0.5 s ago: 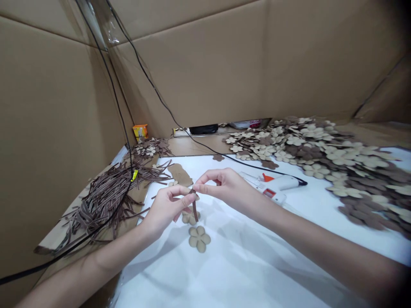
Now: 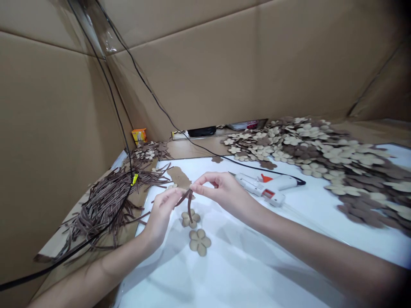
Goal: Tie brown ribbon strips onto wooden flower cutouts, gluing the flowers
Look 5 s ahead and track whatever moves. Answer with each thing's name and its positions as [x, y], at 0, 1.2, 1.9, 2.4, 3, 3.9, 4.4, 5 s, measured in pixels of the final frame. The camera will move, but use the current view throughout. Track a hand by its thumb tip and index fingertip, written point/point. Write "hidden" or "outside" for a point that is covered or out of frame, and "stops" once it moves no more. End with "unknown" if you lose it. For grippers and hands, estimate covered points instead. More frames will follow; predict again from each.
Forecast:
brown ribbon strip: [189, 197] [169, 224] [164, 221] [164, 228] [176, 219] [182, 219] stops
small tan flower cutout: [190, 219] [190, 219] [190, 219] [183, 222] [183, 217] stops
left hand: [183, 189]/[190, 198] [186, 212]/[177, 224] [175, 211]/[167, 223] [177, 217]/[168, 229] [181, 214]/[177, 226] [181, 218]/[180, 225] [179, 219]/[176, 228] [179, 221]/[175, 227]
right hand: [193, 185]/[193, 193] [196, 215]/[182, 212] [195, 229]/[196, 216] [191, 226]/[186, 219] [183, 211]/[184, 218] [191, 216]/[191, 223] [190, 217]/[193, 222] [191, 220]/[192, 222]

